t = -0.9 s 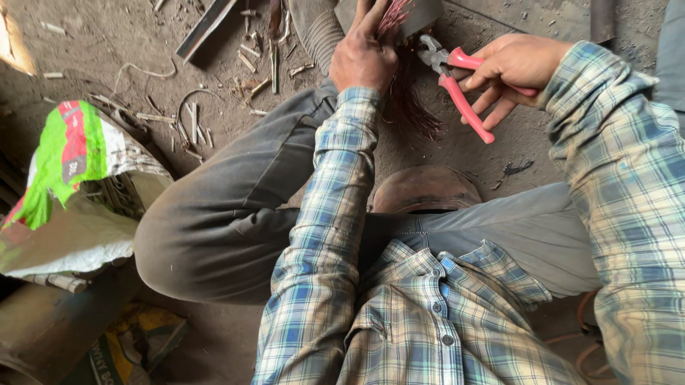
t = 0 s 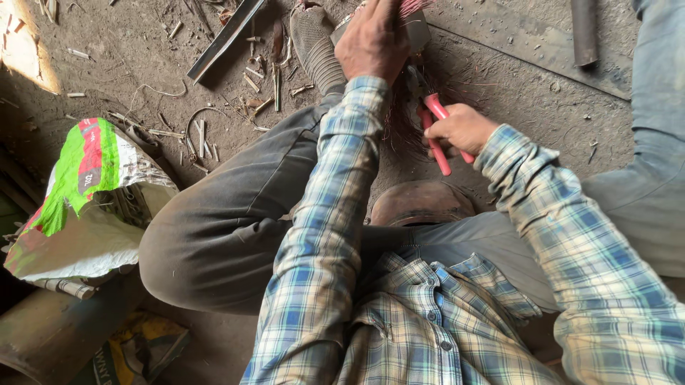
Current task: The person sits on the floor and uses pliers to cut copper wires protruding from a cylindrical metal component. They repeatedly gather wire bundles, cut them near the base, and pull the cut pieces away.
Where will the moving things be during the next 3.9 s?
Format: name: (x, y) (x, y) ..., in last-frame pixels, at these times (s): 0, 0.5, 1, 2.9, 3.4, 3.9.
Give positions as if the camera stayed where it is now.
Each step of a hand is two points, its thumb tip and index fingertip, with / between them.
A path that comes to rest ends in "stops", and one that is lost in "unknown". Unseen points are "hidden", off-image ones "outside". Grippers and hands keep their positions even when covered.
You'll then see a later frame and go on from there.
red-handled pliers: (431, 109) (422, 121) (420, 125) (448, 163) (461, 174) (447, 134)
cylindrical metal motor stator: (396, 30) (400, 24) (406, 25) (399, 33) (387, 40) (387, 40)
small bundle of copper wires: hidden hidden hidden hidden (370, 53) (336, 53)
left hand: (401, 19)/outside (409, 18)/outside (405, 10)/outside (402, 1)/outside (384, 55)/(392, 45) (355, 48)/(372, 48)
right hand: (428, 132)/(429, 135) (418, 144)/(420, 141) (418, 149)/(422, 146) (449, 179)/(446, 175) (457, 203)/(447, 182) (444, 160)/(441, 145)

